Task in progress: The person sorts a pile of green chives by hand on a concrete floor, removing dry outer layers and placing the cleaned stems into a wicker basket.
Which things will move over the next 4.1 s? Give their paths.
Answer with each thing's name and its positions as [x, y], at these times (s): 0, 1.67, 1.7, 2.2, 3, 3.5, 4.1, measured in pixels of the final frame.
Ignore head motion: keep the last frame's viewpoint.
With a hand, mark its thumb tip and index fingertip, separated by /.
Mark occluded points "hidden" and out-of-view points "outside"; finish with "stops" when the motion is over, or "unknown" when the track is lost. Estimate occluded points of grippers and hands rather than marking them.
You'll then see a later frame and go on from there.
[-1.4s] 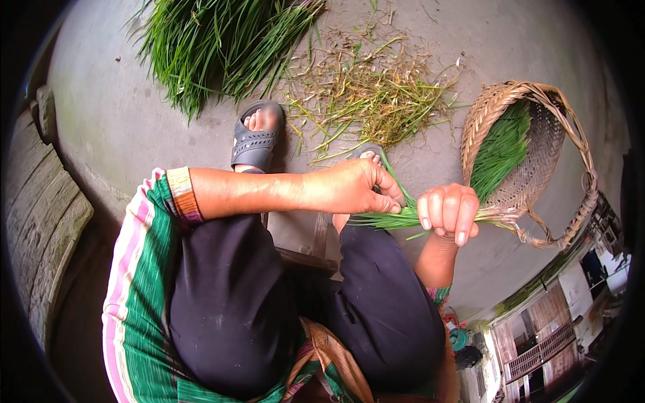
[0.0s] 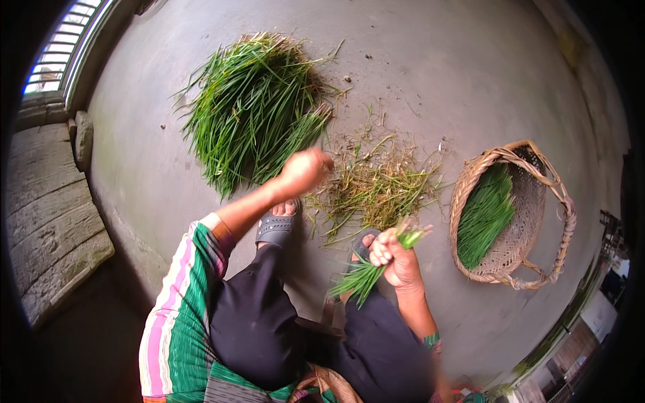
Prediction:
bunch of green chives: [375, 264] [387, 251] [389, 248] [384, 236] stops
left hand: [331, 175]/[327, 169] [331, 128]/[323, 134] [336, 131]/[328, 137] [386, 181]/[374, 182] [374, 208]/[370, 206] [375, 206]/[371, 205] [358, 184]/[355, 185]
right hand: [395, 236]/[385, 243] [391, 224]/[380, 225] [395, 221]/[385, 221] [384, 210]/[374, 207] [375, 216]/[377, 212] stops

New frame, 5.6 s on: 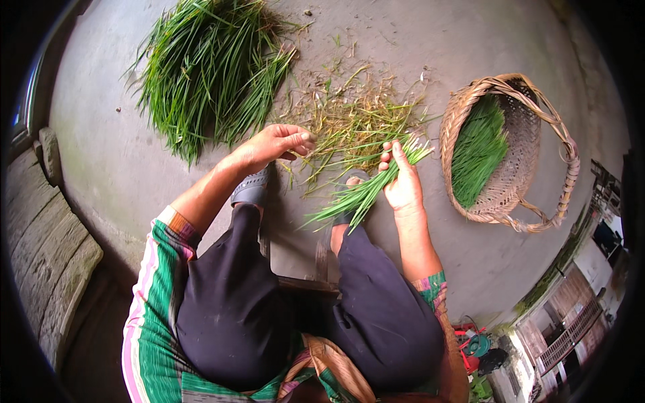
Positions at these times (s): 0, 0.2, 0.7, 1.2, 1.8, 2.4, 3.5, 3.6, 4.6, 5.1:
bunch of green chives: [375, 185] [365, 184] [369, 174] [361, 184] [378, 186] [376, 184] [372, 194] [372, 196] [369, 192] [366, 193]
left hand: [307, 136]/[311, 143] [316, 158]/[309, 154] [310, 152]/[308, 152] [326, 158]/[318, 165] [334, 146]/[336, 158] [329, 166]/[328, 163] [312, 127]/[321, 127] [315, 136]/[325, 138] [308, 123]/[304, 130] [353, 179]/[346, 174]
right hand: [399, 145]/[391, 143] [384, 152]/[372, 147] [385, 144]/[375, 128] [384, 152]/[378, 143] [411, 149]/[402, 148] [409, 149]/[401, 148] [414, 159]/[407, 156] [418, 160]/[411, 156] [389, 162]/[382, 164] [366, 163]/[365, 154]

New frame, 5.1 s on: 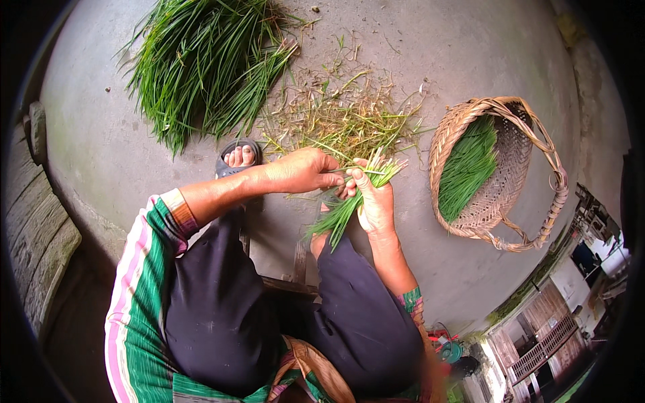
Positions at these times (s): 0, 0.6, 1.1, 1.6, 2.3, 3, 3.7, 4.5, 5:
bunch of green chives: [353, 200] [353, 201] [329, 227] [329, 230] [328, 226] [351, 190] [348, 205] [355, 207] [357, 205]
left hand: [341, 184]/[334, 178] [345, 201]/[341, 203] [372, 178]/[365, 183] [272, 75]/[260, 76] [259, 81]/[255, 81] [330, 161]/[326, 166] [260, 87]/[263, 80] [294, 140]/[296, 136] [309, 142]/[313, 134]
right hand: [356, 170]/[356, 160] [365, 170]/[352, 171] [325, 200]/[319, 196] [326, 199]/[320, 198] [328, 188]/[322, 187] [348, 160]/[344, 157] [380, 165]/[370, 170] [400, 167]/[394, 162] [401, 166]/[394, 162]

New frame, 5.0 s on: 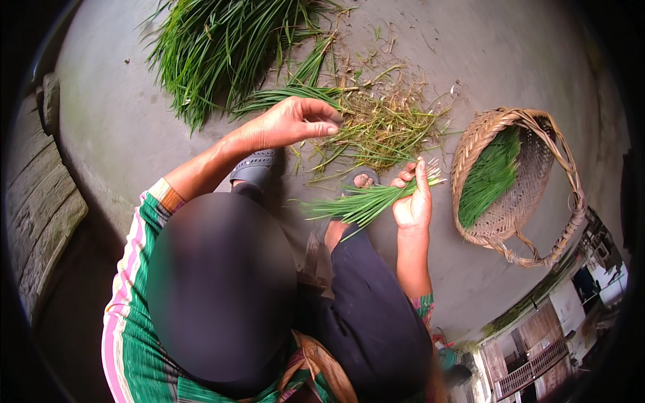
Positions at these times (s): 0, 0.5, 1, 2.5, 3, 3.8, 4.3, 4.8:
bunch of green chives: [377, 199] [376, 197] [376, 200] [373, 187] [399, 184] [371, 194] [362, 208] [373, 209]
leafy chive stalk: hidden hidden hidden [331, 176] [331, 181] [344, 175] [354, 194] [362, 182]
left hand: [335, 129]/[339, 122] [325, 135]/[323, 128] [321, 125]/[321, 117] [355, 174]/[346, 162] [356, 175]/[337, 172] [357, 173]/[351, 162] [360, 163]/[358, 165] [329, 86]/[326, 72]
right hand: [425, 164]/[419, 159] [418, 165]/[412, 159] [391, 179]/[386, 176] [375, 155]/[372, 154] [435, 149]/[429, 153] [371, 164]/[371, 164] [372, 174]/[364, 172] [388, 170]/[385, 169]

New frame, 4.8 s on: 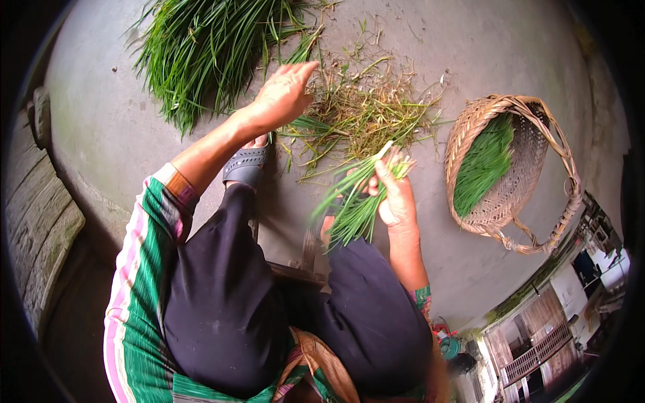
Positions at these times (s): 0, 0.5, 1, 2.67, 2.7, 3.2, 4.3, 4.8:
bunch of green chives: [367, 203] [383, 205] [388, 219] [381, 192] [383, 193] [388, 201] [385, 195] [378, 197]
leafy chive stalk: [355, 176] [383, 173] [391, 210] [374, 168] [376, 168] [376, 175] hidden hidden
leafy chive stalk: [302, 123] [302, 123] [302, 123] [302, 123] [302, 123] [291, 132] [370, 111] [415, 164]
left hand: [317, 82]/[314, 69] [338, 115]/[349, 114] [369, 144]/[374, 139] [337, 136]/[345, 154] [332, 133]/[339, 149] [305, 125]/[311, 118] [330, 109]/[328, 105] [351, 142]/[347, 147]
right hand: [380, 163]/[377, 162] [409, 170]/[407, 165] [418, 196]/[411, 189] [421, 158]/[412, 153] [424, 159]/[416, 155] [438, 172]/[430, 166] [404, 168]/[399, 162] [393, 164]/[388, 156]

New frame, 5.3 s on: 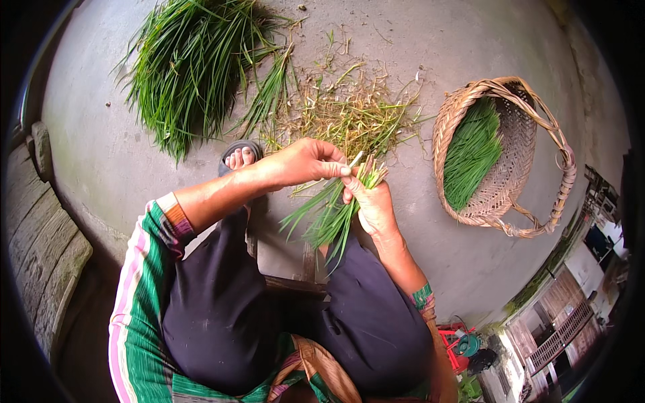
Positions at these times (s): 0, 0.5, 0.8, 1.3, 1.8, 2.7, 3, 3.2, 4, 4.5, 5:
bunch of green chives: [349, 204] [345, 208] [357, 199] [360, 200] [363, 187] [377, 176] [376, 173] [377, 174] [376, 164] [396, 149] [475, 129]
leafy chive stalk: [330, 188] [322, 203] [341, 167] [344, 162] [353, 158] hidden hidden hidden hidden hidden hidden
left hand: [348, 172]/[346, 174] [325, 79]/[316, 86] [323, 121]/[323, 113] [354, 166]/[353, 178] [336, 144]/[338, 152] [289, 184]/[291, 184] [307, 194]/[309, 189] [308, 193]/[309, 190] [291, 175]/[292, 169] [310, 140]/[309, 146] [314, 83]/[297, 87]
right hand: [347, 177]/[347, 173] [348, 179]/[347, 182] [390, 162]/[383, 167] [389, 158]/[381, 145] [415, 155]/[406, 149] [438, 156]/[430, 149] [440, 156]/[434, 148] [441, 156]/[434, 149] [419, 140]/[408, 134] [446, 142]/[438, 133] [554, 124]/[544, 112]

